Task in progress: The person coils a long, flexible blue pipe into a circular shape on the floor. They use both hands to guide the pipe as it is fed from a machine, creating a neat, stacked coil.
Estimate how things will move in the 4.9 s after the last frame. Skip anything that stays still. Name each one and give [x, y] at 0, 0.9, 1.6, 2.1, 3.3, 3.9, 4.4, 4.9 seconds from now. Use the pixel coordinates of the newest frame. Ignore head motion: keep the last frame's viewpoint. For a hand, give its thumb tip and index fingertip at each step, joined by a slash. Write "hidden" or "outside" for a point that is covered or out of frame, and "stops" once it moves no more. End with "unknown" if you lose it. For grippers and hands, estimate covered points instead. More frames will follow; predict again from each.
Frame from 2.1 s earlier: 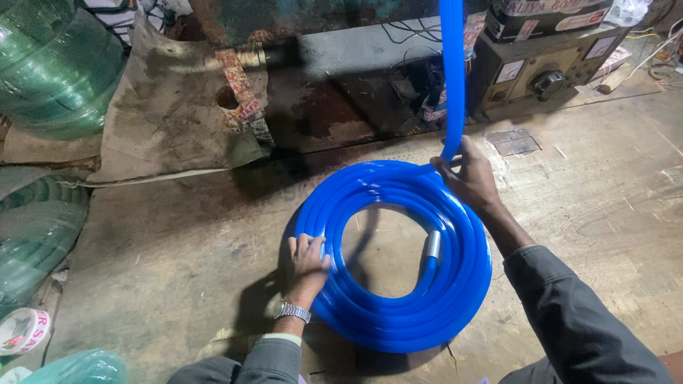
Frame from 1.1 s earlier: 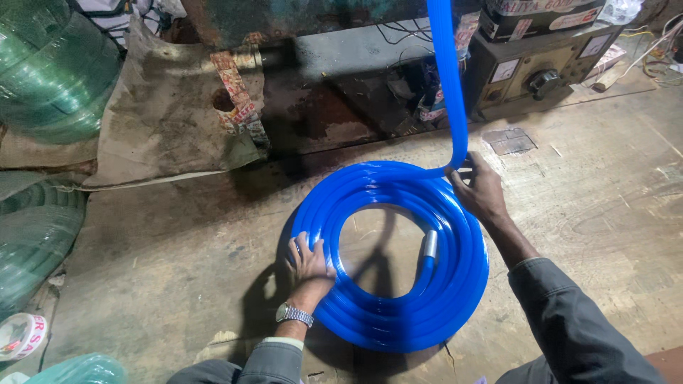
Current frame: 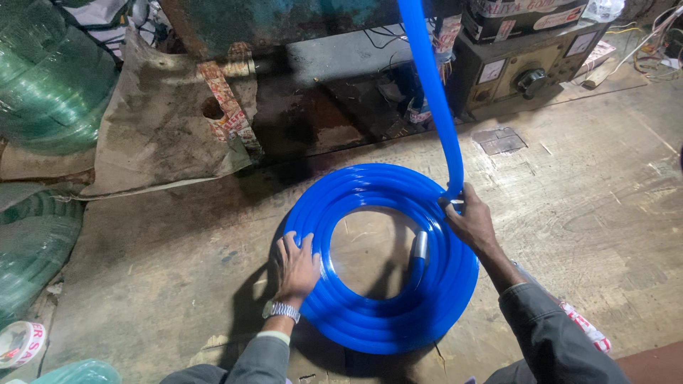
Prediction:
left hand: [315, 253]/[313, 236] [313, 234]/[322, 210] [318, 243]/[315, 214] [409, 151]/[382, 100] [345, 228]/[353, 222] [332, 247]/[335, 236] [329, 249]/[337, 240] [331, 251]/[340, 243]
right hand: [440, 199]/[450, 187] [450, 212]/[459, 205] [450, 238]/[459, 219] [432, 259]/[432, 236] [445, 236]/[443, 232] [433, 242]/[441, 225] [434, 240]/[449, 231] [434, 244]/[448, 233]

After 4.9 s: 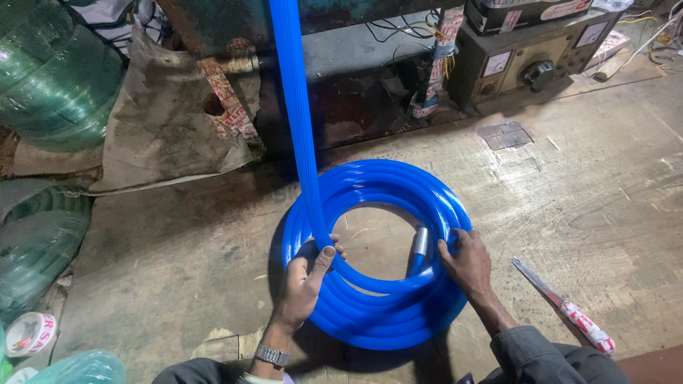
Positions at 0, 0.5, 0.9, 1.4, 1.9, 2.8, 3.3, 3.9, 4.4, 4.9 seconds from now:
left hand: [331, 248]/[341, 240] [332, 249]/[342, 245] [332, 251]/[339, 246] [330, 255]/[341, 260] [336, 265]/[345, 271] [332, 269]/[327, 277] [321, 254]/[314, 246] [318, 252]/[303, 238] stops
right hand: [438, 241]/[452, 230] [438, 246]/[446, 230] [423, 306]/[395, 273] [418, 302]/[404, 288] [421, 303]/[410, 300] [408, 312]/[397, 306] [388, 311]/[382, 306] [401, 307]/[404, 310] [399, 297]/[387, 290] [384, 309]/[391, 308]

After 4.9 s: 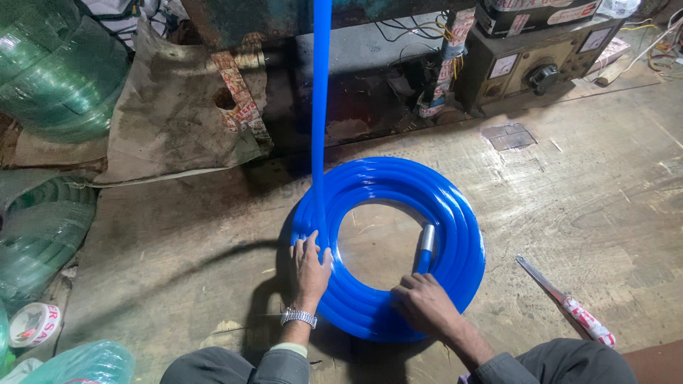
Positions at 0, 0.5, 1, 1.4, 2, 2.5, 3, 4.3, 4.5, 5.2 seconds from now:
left hand: [327, 250]/[316, 231] [327, 249]/[328, 229] [328, 247]/[328, 229] [327, 248]/[327, 229] [327, 248]/[326, 231] [333, 212]/[337, 201] [329, 214]/[340, 201] [335, 209]/[345, 200] [336, 211]/[344, 200] [329, 225]/[333, 212]
right hand: [391, 301]/[398, 300] [396, 275]/[398, 270] [335, 63]/[359, 13] [337, 38]/[338, 28] [429, 72]/[438, 63] [419, 97]/[436, 83] [450, 120]/[468, 102] [445, 169]/[459, 157] [435, 172]/[449, 159] [440, 184]/[456, 172]

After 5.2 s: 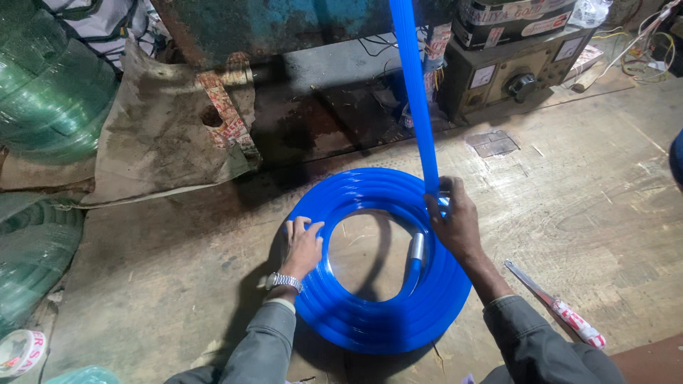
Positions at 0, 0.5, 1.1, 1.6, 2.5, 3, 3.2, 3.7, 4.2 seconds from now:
left hand: [318, 239]/[323, 225] [320, 263]/[320, 234] [328, 292]/[332, 287] [324, 267]/[328, 267] [322, 241]/[325, 224] [353, 130]/[365, 108] [388, 154]/[373, 126] [296, 202]/[325, 188] [317, 215]/[328, 212]
right hand: [425, 195]/[440, 183] [429, 207]/[444, 195] [434, 218]/[451, 206] [437, 228]/[453, 216] [439, 244]/[449, 228] [440, 254]/[437, 235] [437, 257]/[430, 238] [432, 248]/[442, 227] [424, 232]/[439, 233]

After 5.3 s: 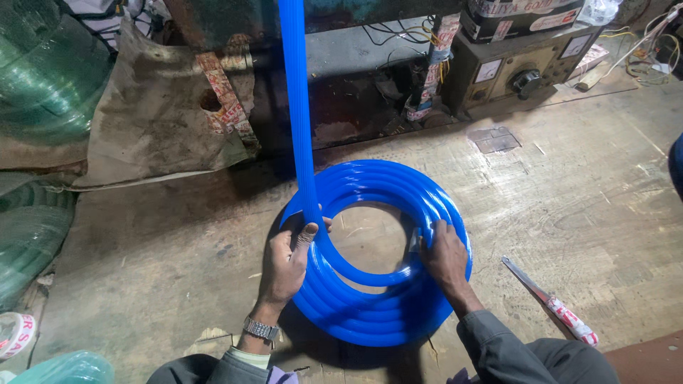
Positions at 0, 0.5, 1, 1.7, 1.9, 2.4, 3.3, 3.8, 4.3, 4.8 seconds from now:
left hand: [322, 218]/[327, 228] [316, 228]/[329, 218] [313, 229]/[325, 220] [311, 233]/[324, 231] [314, 232]/[327, 236] [312, 232]/[322, 239] [327, 242]/[309, 227] [331, 246]/[313, 223] [332, 248]/[313, 223] [333, 248]/[325, 220]
right hand: [421, 239]/[432, 228] [416, 250]/[421, 242] [405, 289]/[393, 278] [417, 296]/[396, 283] [413, 293]/[395, 282] [409, 295]/[393, 285] [410, 293]/[394, 288] [419, 288]/[395, 280] [414, 293]/[389, 283] [351, 157]/[343, 128]

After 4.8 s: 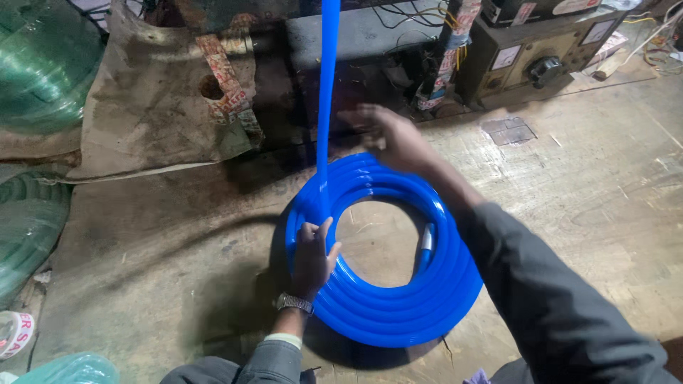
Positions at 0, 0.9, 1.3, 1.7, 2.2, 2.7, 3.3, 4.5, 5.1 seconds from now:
left hand: [339, 245]/[331, 217] [334, 244]/[330, 223] [334, 244]/[335, 230] [338, 242]/[335, 231] [334, 243]/[334, 230] [336, 245]/[335, 229] [333, 246]/[333, 232] [366, 261]/[355, 268] [413, 132]/[403, 103]
right hand: [361, 151]/[352, 119] [419, 76]/[431, 49] [442, 109]/[457, 84] [439, 135]/[456, 111] [438, 161]/[460, 144] [436, 175]/[458, 163] [445, 184]/[467, 173] [450, 209]/[473, 200] [441, 228]/[462, 217]

